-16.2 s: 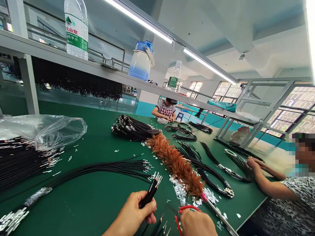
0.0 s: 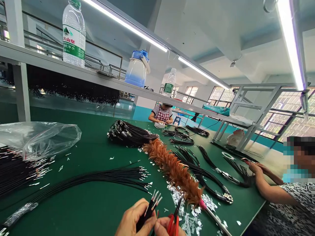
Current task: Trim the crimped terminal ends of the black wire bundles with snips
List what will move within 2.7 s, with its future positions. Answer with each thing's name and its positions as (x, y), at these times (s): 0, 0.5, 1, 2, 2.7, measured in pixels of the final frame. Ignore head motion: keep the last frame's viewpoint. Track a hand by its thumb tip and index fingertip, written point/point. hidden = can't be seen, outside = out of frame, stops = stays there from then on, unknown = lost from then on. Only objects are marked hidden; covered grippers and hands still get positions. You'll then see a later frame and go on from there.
black wire bundle with metal terminals: (147, 214) (146, 207) (147, 209) (147, 211) (148, 212)
left hand: (158, 213)/(154, 224) (155, 208)/(155, 217) (156, 210)/(154, 221) (152, 219)/(155, 221) (155, 220)/(158, 226)

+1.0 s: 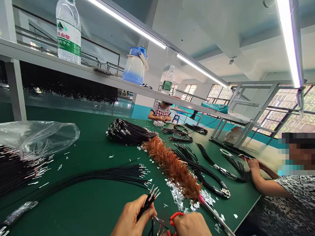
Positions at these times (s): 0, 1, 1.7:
left hand: (156, 205)/(154, 216) (152, 213)/(155, 216) (155, 215)/(158, 220)
right hand: (173, 228)/(180, 229) (177, 228)/(183, 231) (177, 234)/(183, 233)

